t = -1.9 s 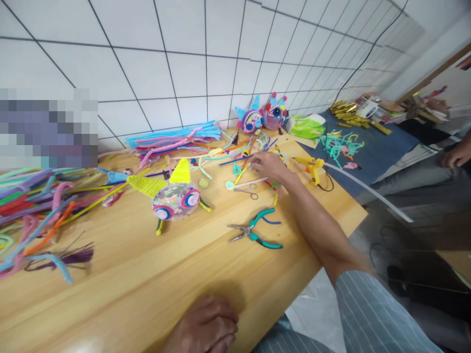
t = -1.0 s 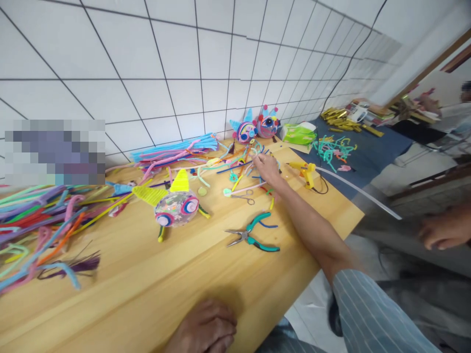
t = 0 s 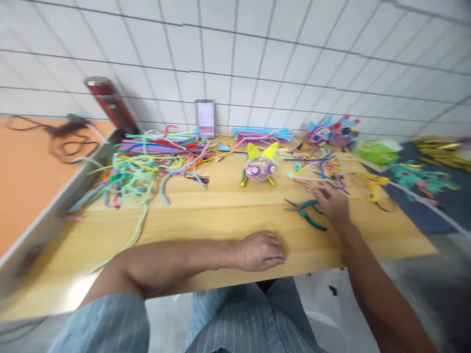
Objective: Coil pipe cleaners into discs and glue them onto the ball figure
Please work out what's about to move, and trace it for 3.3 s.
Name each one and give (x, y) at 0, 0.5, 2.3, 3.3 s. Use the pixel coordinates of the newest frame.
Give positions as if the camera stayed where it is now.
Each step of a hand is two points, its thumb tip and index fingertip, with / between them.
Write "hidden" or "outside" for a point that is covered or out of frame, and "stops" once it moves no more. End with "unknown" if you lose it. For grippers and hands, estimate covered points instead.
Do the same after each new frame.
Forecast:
left hand: (285, 265)/(279, 265) (286, 259)/(284, 263) (270, 228)/(272, 232) (264, 216)/(266, 218)
right hand: (312, 188)/(311, 192) (318, 190)/(315, 193) (340, 137)/(337, 133) (311, 165)/(307, 161)

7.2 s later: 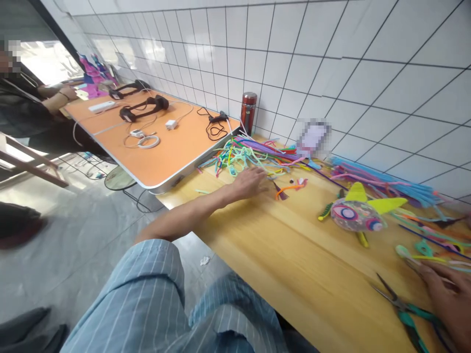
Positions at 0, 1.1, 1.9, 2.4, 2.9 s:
bent light blue pipe cleaner: (266, 172) (268, 159) hidden hidden hidden
left hand: (266, 188)/(266, 177) (268, 166)/(267, 152) (242, 165)/(241, 155) (252, 168)/(243, 169) (276, 156)/(277, 137)
right hand: (417, 267)/(417, 270) (417, 266)/(413, 264) (423, 266)/(418, 264) (422, 266)/(414, 262) outside

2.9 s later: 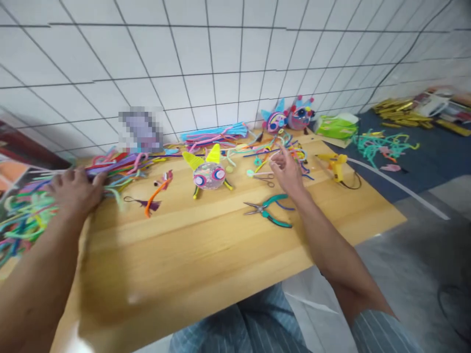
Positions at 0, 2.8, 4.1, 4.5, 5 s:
tangle of pale green pipe cleaners: (28, 214) (49, 210) stops
orange pipe cleaner: (155, 193) (144, 192) (140, 189) stops
dark purple tassel: (152, 205) hidden (133, 192) (133, 183) (132, 187)
left hand: (109, 174)/(90, 153) (152, 201)/(147, 194) (118, 190)/(127, 184) (115, 190)/(121, 185) (127, 198)/(132, 199)
right hand: (270, 163)/(273, 147) (254, 173)/(254, 161) (257, 179)/(256, 174) (257, 181)/(256, 175) (256, 182)/(253, 176)

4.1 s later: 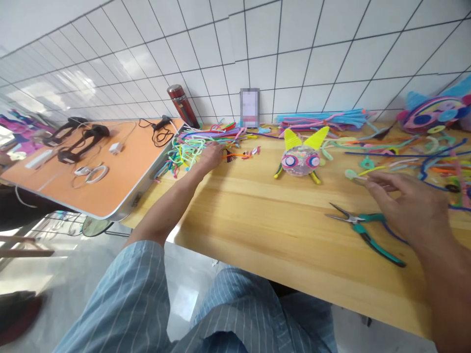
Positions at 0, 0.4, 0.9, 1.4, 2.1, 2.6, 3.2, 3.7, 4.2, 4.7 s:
left hand: (221, 150)/(226, 148) (219, 150)/(222, 148) (225, 158)/(227, 160) (226, 161)/(225, 163) (243, 160)/(237, 157) (254, 157)/(247, 154) (331, 212)/(315, 204) (314, 211)/(312, 211) (293, 212)/(293, 216) (290, 204)/(287, 210)
right hand: (369, 181)/(366, 175) (367, 184)/(364, 176) (362, 185)/(359, 177) (363, 186)/(359, 177) (362, 186)/(358, 180) (363, 186)/(358, 179) (321, 216)/(321, 210) (363, 191)/(361, 198) outside (440, 169)/(430, 168)

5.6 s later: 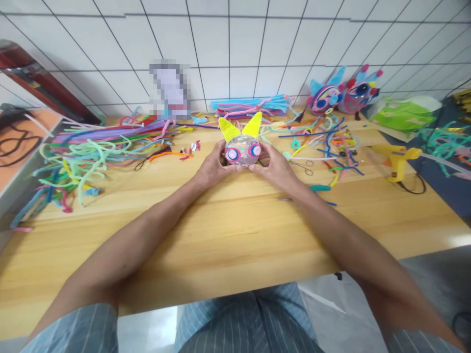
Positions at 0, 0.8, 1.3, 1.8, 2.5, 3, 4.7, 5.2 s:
ball figure with yellow ears: (243, 151) (236, 153) (229, 153) (232, 157) (230, 151) (233, 156) (228, 151) (235, 171)
left hand: (246, 169)/(236, 143) (239, 169)/(228, 151) (232, 169)/(221, 150) (226, 173)/(223, 152) (235, 166)/(224, 146) (237, 170)/(225, 154) (233, 165)/(222, 148) (213, 175)/(196, 139)
right hand: (250, 167)/(253, 142) (254, 172)/(248, 149) (248, 174)/(239, 151) (249, 172)/(244, 152) (245, 172)/(246, 155) (250, 172)/(248, 158) (263, 142)/(256, 137) unknown

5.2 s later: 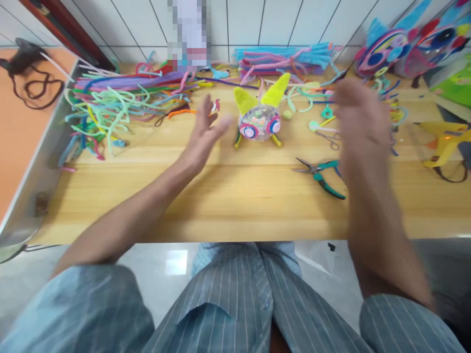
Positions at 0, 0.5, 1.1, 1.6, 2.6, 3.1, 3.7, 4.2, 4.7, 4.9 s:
ball figure with yellow ears: (259, 123) (259, 123) (271, 145) (260, 123) stops
left hand: (239, 132)/(221, 92) (296, 209)/(296, 163) (254, 175)/(278, 156) (255, 121)/(255, 107) (245, 116)/(245, 103) (253, 90)/(248, 107) (251, 89)/(244, 113) (245, 86)/(246, 102) (241, 85)/(243, 103) (241, 85)/(244, 102)

